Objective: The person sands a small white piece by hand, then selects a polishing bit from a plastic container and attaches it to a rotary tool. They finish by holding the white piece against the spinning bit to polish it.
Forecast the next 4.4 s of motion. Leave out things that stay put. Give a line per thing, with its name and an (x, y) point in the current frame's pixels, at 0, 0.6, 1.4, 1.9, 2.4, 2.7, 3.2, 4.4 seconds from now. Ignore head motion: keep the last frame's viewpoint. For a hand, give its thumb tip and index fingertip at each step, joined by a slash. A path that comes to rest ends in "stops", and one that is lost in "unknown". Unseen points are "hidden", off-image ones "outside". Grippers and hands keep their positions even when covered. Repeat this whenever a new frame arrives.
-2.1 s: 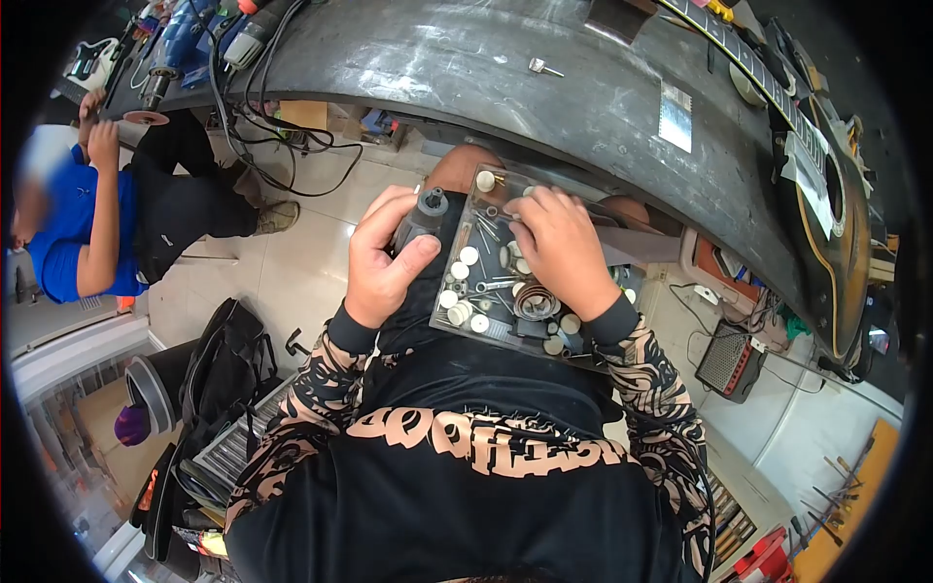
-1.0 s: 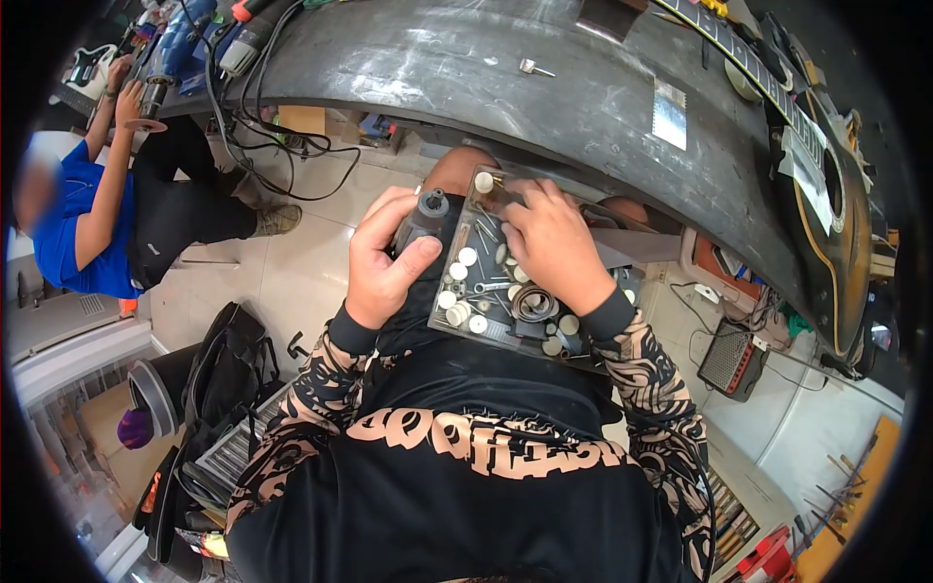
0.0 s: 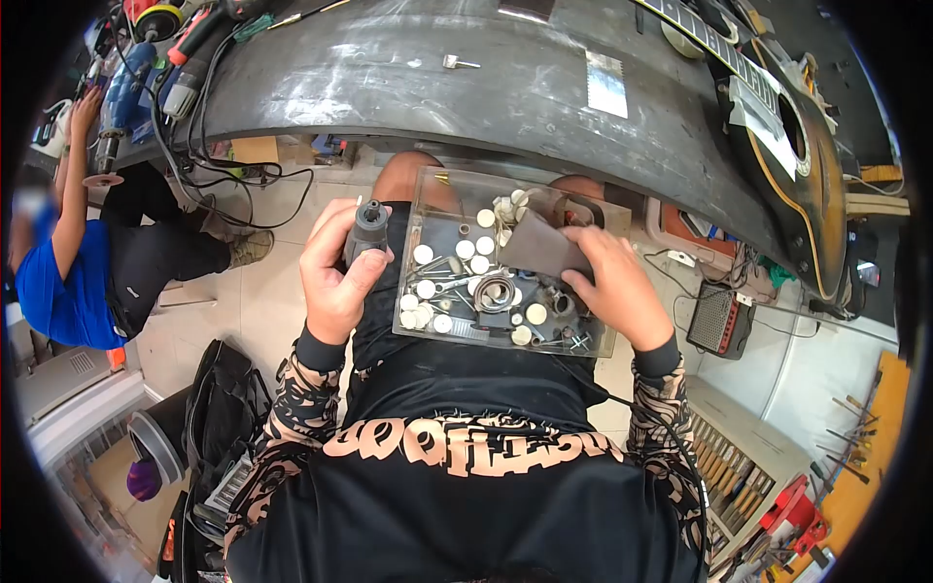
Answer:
gray rotary tool: (367, 239) (383, 253) (413, 254) (416, 256) (412, 258) (414, 260) (405, 262) (426, 268)
flat gray tool sleeve: (545, 248) (481, 216) (492, 194) (517, 202) stops
thin white strip: (359, 201) (376, 215) (411, 212) (412, 215) (407, 218) (410, 220) (398, 225) (427, 228)
left hand: (381, 252)/(381, 213) (397, 272)/(395, 223) (436, 276)/(423, 226) (439, 281)/(425, 227) (433, 286)/(420, 230) (435, 286)/(421, 232) (425, 291)/(413, 235) (446, 293)/(437, 237)
right hand: (574, 271)/(571, 237) (524, 227)/(507, 206) (540, 222)/(539, 214) (504, 307)/(496, 292) (521, 285)/(511, 273) (492, 306)/(477, 294) (481, 289)/(475, 277) (586, 320)/(589, 305)

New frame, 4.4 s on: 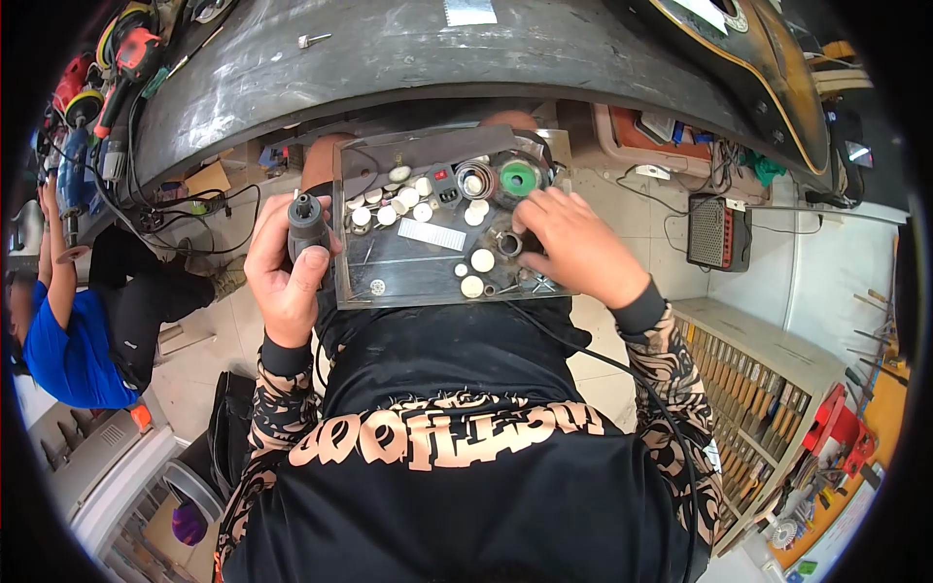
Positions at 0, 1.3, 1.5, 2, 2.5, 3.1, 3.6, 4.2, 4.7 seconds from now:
gray rotary tool: (306, 233) (301, 228) (293, 228) (271, 234) (264, 233) (266, 224) stops
flat gray tool sleeve: (440, 147) (440, 147) (440, 147) (438, 164) (428, 199) (448, 217) (447, 218) (448, 220) (483, 233)
thin white strip: (296, 195) (288, 187) (278, 191) (254, 201) (248, 203) (251, 196) (251, 187) stops
green spool: (518, 178) (508, 170) (513, 179) (526, 200) stops
coiled brown band: (474, 182) (462, 181) (450, 194) stops
left hand: (319, 250)/(320, 201) (316, 246)/(311, 194) (308, 247)/(303, 198) (283, 251)/(281, 206) (283, 246)/(272, 211) (273, 237)/(276, 199) (274, 230)/(277, 192) (274, 233)/(280, 194) (275, 229)/(285, 190)
right hand: (531, 250)/(526, 231) (509, 214)/(487, 174) (507, 217)/(490, 200) (398, 218)/(375, 179) (393, 267)/(400, 242) (394, 247)/(407, 234) (396, 242)/(409, 234) (399, 250)/(408, 236) (439, 287)/(431, 266)

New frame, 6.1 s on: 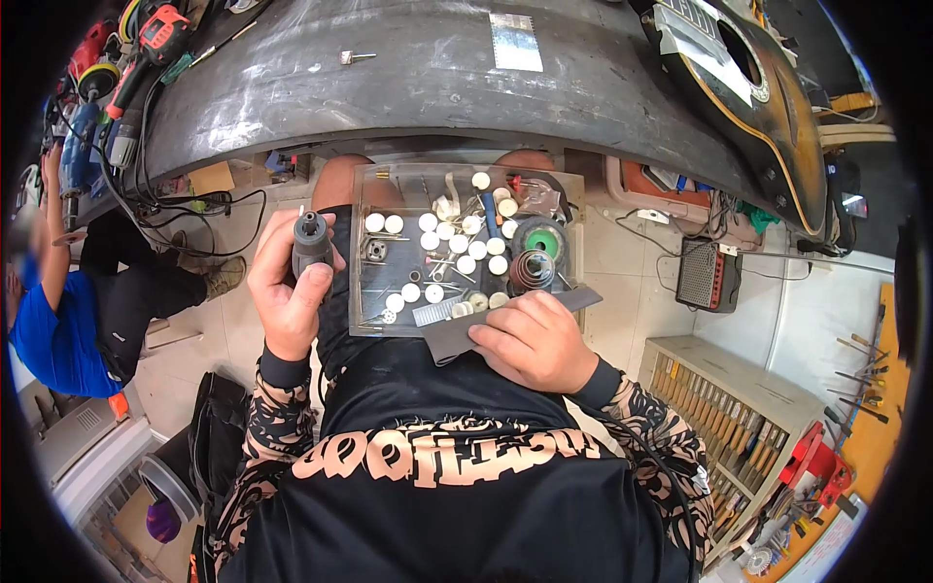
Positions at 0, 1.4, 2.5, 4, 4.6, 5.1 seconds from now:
gray rotary tool: (311, 249) (324, 271) (434, 288) (332, 288) (274, 324) (338, 297)
clear plastic tray of bits: (466, 251) (466, 251) (466, 251) (466, 251) (466, 251) (490, 251)
flat gray tool sleeve: (510, 319) (477, 278) stops
white polishing wheel bit: hidden hidden (495, 243) (361, 225) (235, 219) (319, 174)
thin white strip: (302, 211) (341, 217) hidden hidden (296, 279) hidden
left hand: (324, 269)/(326, 217) (280, 267)/(345, 245) (462, 315)/(448, 270) (354, 299)/(330, 264) (230, 264)/(272, 301) (289, 227)/(346, 267)
right hand: (480, 346)/(474, 330) (586, 198)/(591, 188) (483, 269)/(504, 247) (327, 66)/(336, 47) (566, 196)/(577, 181) (598, 220)/(588, 221)

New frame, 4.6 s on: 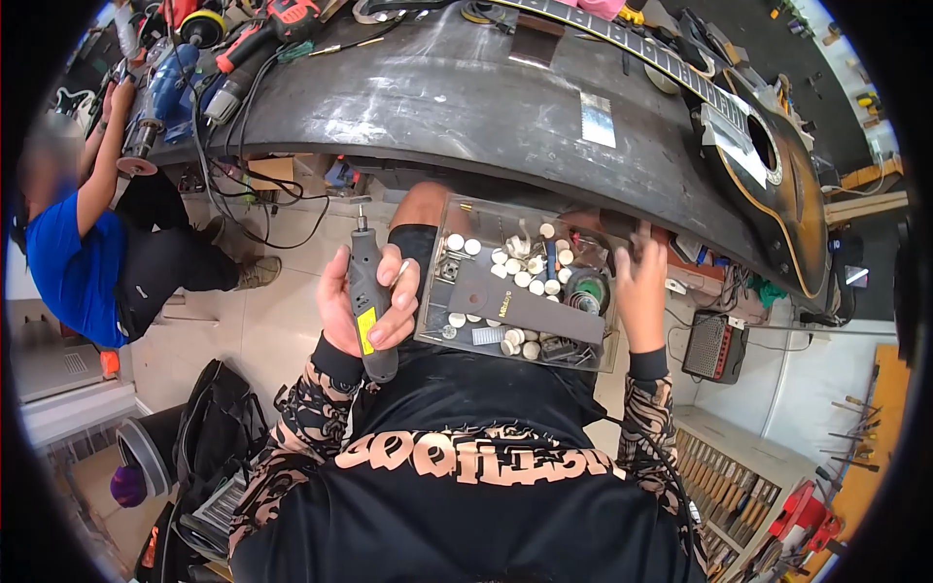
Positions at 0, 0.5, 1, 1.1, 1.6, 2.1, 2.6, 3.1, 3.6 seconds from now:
gray rotary tool: (370, 303) (447, 288) (478, 114) (496, 86) (517, 70) (540, 70) (530, 64) (511, 53) (508, 53)
clear plastic tray of bits: (520, 284) (542, 292) (612, 349) (635, 381) (697, 497) (694, 500) stops
white polishing wheel bit: (360, 201) (456, 185) (528, 68) hidden hidden hidden hidden hidden hidden
left hand: (339, 240)/(376, 282) (421, 220)/(459, 266) (499, 99)/(481, 114) (521, 89)/(498, 91) (543, 75)/(520, 66) (560, 76)/(537, 90) (549, 72)/(529, 82) (531, 67)/(508, 61) (532, 69)/(505, 54)
right hand: (615, 251)/(625, 240) (634, 276)/(623, 279) (699, 399)/(685, 386) (702, 445)/(688, 430) (672, 545)/(679, 534) (666, 549)/(677, 539) stops

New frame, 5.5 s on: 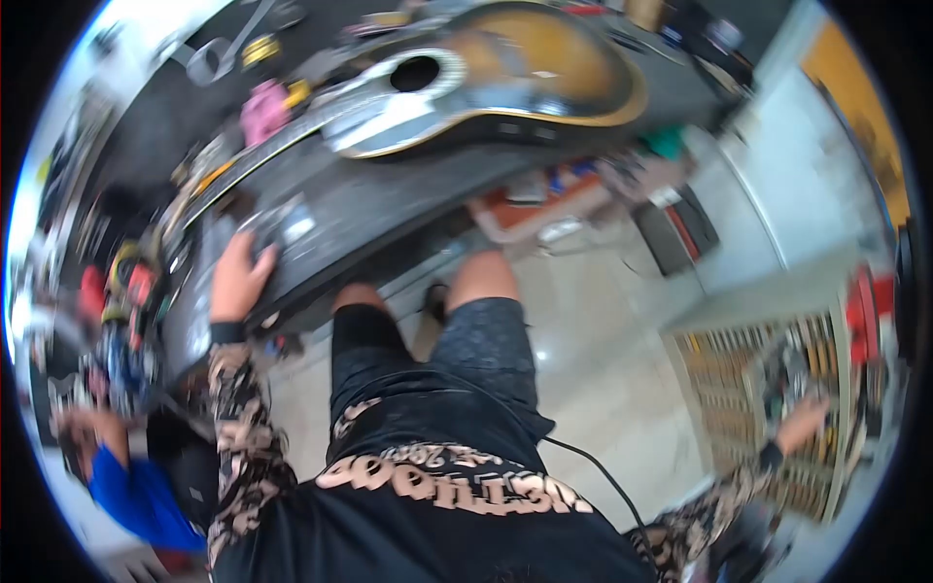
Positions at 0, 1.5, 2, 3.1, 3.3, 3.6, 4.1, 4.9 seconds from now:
gray rotary tool: (245, 251) (239, 442) (250, 439) (279, 422) (269, 415) (265, 402) (260, 401) (272, 399)
white polishing wheel bit: hidden (238, 410) (247, 406) (240, 392) (239, 390) (234, 378) (224, 372) hidden
left hand: (270, 248)/(252, 235) (245, 440)/(237, 431) (246, 439)/(258, 431) (200, 425)/(179, 417) (163, 438)/(150, 433) (197, 423)/(196, 416) (203, 432)/(193, 427) (280, 415)/(289, 411)
right hand: (814, 393)/(816, 386) (243, 415)/(238, 408) (257, 396)/(236, 398) (297, 446)/(286, 432) (294, 446)/(282, 431) (291, 431)/(282, 421) (286, 432)/(280, 420) (293, 430)/(284, 413)

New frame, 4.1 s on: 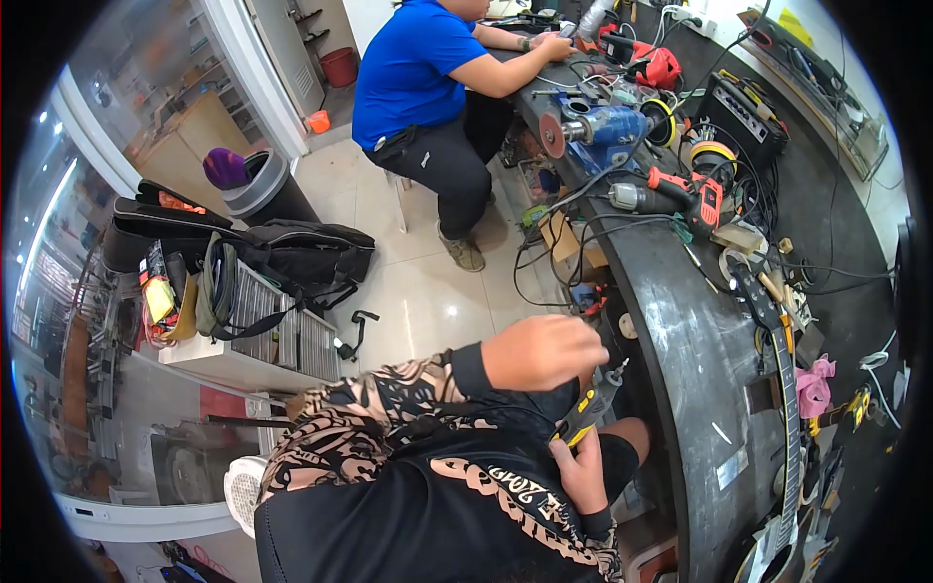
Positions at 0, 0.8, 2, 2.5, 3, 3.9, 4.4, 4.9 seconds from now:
gray rotary tool: (586, 410) (585, 424) (621, 470) (613, 466) (607, 468) (621, 463) (618, 469) (620, 474)
white polishing wheel bit: (625, 363) hidden (672, 474) (668, 468) (663, 470) (660, 476) (665, 477) (673, 479)
left hand: (583, 366)/(594, 355) (541, 366)/(538, 365) (626, 486)/(642, 471) (627, 479)/(639, 465) (629, 475)/(636, 471) (613, 480)/(652, 460) (625, 489)/(647, 471) (625, 489)/(646, 471)
right hand: (549, 442)/(559, 425) (551, 453)/(565, 430) (670, 481)/(679, 465) (666, 475)/(674, 462) (660, 480)/(665, 467) (654, 484)/(659, 484) (660, 485)/(665, 479) (672, 482)/(680, 472)

